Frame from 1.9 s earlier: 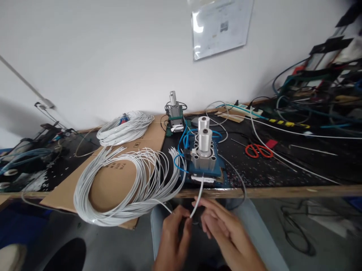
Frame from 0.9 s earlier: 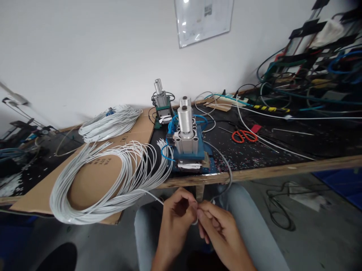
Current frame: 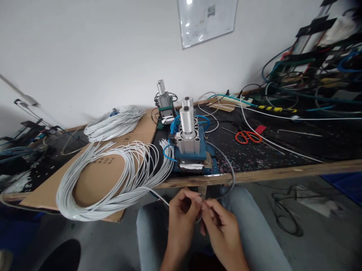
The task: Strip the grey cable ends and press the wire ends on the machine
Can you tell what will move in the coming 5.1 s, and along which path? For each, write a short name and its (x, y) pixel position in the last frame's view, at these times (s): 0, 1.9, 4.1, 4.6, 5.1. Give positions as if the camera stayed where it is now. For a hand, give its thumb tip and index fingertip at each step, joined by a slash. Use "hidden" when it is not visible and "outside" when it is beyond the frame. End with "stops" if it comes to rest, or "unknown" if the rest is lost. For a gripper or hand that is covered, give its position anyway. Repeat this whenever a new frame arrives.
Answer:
coiled bundle of grey cables: (115, 190) (115, 190) (115, 190) (120, 186) (104, 185)
single grey cable: (199, 215) (189, 194) (151, 147) hidden hidden
left hand: (202, 194)/(199, 201) (154, 227)/(156, 218) (153, 164)/(157, 161) (167, 166)/(164, 166) (147, 173)/(152, 170)
right hand: (198, 203)/(197, 218) (200, 179)/(190, 172) unknown

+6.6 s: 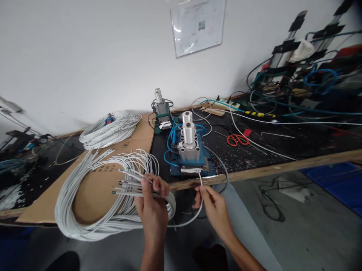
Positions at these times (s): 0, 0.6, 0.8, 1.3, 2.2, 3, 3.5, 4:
single grey cable: (201, 202) (203, 203) (205, 207) (215, 228) (208, 232) (200, 203) (198, 201) (197, 200)
left hand: (145, 174)/(154, 185) (201, 183)/(197, 188) (209, 192)/(200, 193) (212, 204)/(211, 209) (205, 192)/(200, 196) (175, 171)/(175, 174) (177, 173)/(177, 177) (177, 174)/(176, 178)
right hand: (199, 187)/(194, 190) (202, 208)/(197, 219) (202, 210)/(200, 225) (215, 205)/(214, 222) (205, 199)/(202, 215) (198, 181)/(195, 187) (197, 180)/(194, 186) (197, 178)/(196, 186)

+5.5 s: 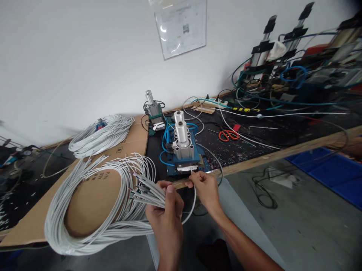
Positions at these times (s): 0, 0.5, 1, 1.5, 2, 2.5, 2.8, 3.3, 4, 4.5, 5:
coiled bundle of grey cables: (111, 214) (111, 213) (114, 209) (117, 209) (119, 210) (120, 211) (120, 212) (121, 211) (122, 205) stops
single grey cable: (195, 199) (195, 199) (203, 211) (215, 201) hidden hidden hidden hidden hidden hidden hidden
single grey cable: hidden hidden hidden (208, 199) (207, 195) (213, 210) (214, 211) (217, 213) (198, 200) (192, 190) (191, 181)
left hand: (170, 182)/(170, 187) (170, 181)/(171, 186) (175, 187)/(174, 187) (200, 192)/(199, 199) (200, 195)/(201, 196) (205, 196)/(201, 197) (213, 217)/(213, 217) (209, 201)/(210, 205) (188, 176)/(186, 179) (188, 176)/(190, 182) (188, 178)/(191, 184)
right hand: (191, 173)/(192, 183) (191, 174)/(192, 183) (196, 187)/(194, 195) (219, 207)/(227, 224) (205, 191)/(204, 202) (207, 206)/(214, 224) (211, 218)/(221, 232) (212, 203)/(217, 217) (196, 176)/(197, 188) (192, 168)/(192, 179) (190, 167)/(189, 176)

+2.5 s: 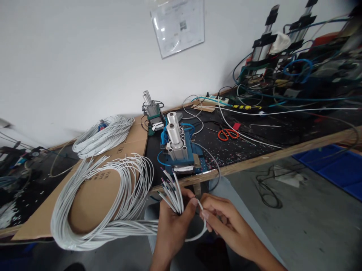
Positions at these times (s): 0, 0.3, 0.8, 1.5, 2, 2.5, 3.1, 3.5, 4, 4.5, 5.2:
coiled bundle of grey cables: (112, 212) (112, 212) (114, 212) (115, 206) (113, 204) (112, 205) (112, 204) (112, 205) (113, 204) (113, 206) (114, 208)
single grey cable: (203, 212) (205, 213) (208, 215) (192, 201) (186, 191) (185, 182) (185, 182) (185, 181) (189, 206) (201, 208) hidden
left hand: (195, 198)/(193, 198) (203, 219)/(204, 219) (201, 203)/(201, 206) (181, 177)/(181, 180) (181, 178)/(183, 184) (181, 179)/(184, 185) (180, 180)/(184, 187) (180, 180)/(185, 187) (178, 185)/(178, 187) (185, 192)/(184, 195) (189, 194)/(193, 196)
right hand: (198, 208)/(204, 225) (201, 220)/(212, 233) (203, 204)/(209, 219) (190, 177)/(191, 189) (186, 169)/(187, 180) (184, 168)/(184, 177) (185, 168)/(184, 176) (184, 169)/(184, 176) (185, 185)/(186, 195) (198, 199)/(202, 212) (200, 187)/(194, 191)

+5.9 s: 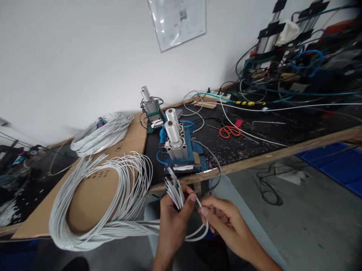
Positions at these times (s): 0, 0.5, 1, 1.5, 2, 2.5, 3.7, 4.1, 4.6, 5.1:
coiled bundle of grey cables: (110, 212) (110, 211) (110, 212) (111, 209) (111, 208) (113, 206) stops
single grey cable: (204, 214) (205, 207) (200, 215) (195, 215) (193, 210) (193, 204) (186, 191) (186, 191) (186, 191) (192, 205)
left hand: (195, 192)/(194, 195) (197, 195)/(198, 202) (192, 185)/(193, 193) (190, 188)/(188, 193) (186, 183)/(186, 191) (180, 180)/(182, 187) (179, 180)/(182, 188) (179, 181)/(182, 188) (179, 181)/(181, 188) (178, 188)/(179, 191)
right hand: (198, 208)/(200, 221) (205, 200)/(212, 216) (196, 191)/(197, 207) (190, 193)/(189, 206) (189, 196)/(191, 209) (190, 187)/(191, 200) (185, 170)/(186, 181) (184, 170)/(186, 180) (185, 170)/(186, 180) (188, 190)/(190, 202)

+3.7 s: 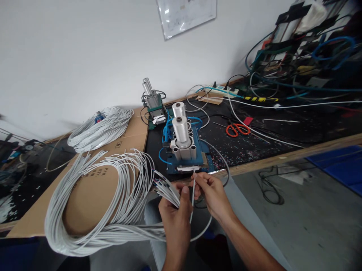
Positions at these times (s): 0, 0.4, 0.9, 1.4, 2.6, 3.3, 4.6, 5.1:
coiled bundle of grey cables: (109, 212) (108, 212) (108, 213) (108, 213) (110, 218) (109, 220) (109, 215) (111, 211)
single grey cable: (193, 196) (192, 196) (192, 195) (200, 213) hidden hidden hidden hidden
single grey cable: hidden hidden hidden hidden (218, 233) (212, 217) (204, 220) (200, 205)
left hand: (185, 184)/(188, 192) (186, 185)/(188, 193) (186, 185)/(188, 192) (186, 195)/(185, 196) (210, 206)/(208, 208) (218, 230)/(214, 235) (195, 192)/(194, 200) (192, 182)/(192, 185)
right hand: (191, 172)/(192, 184) (191, 172)/(191, 182) (191, 172)/(192, 182) (196, 196)/(197, 208) (213, 213)/(213, 233) (213, 232)/(222, 252) (197, 203)/(198, 217) (197, 184)/(197, 196)

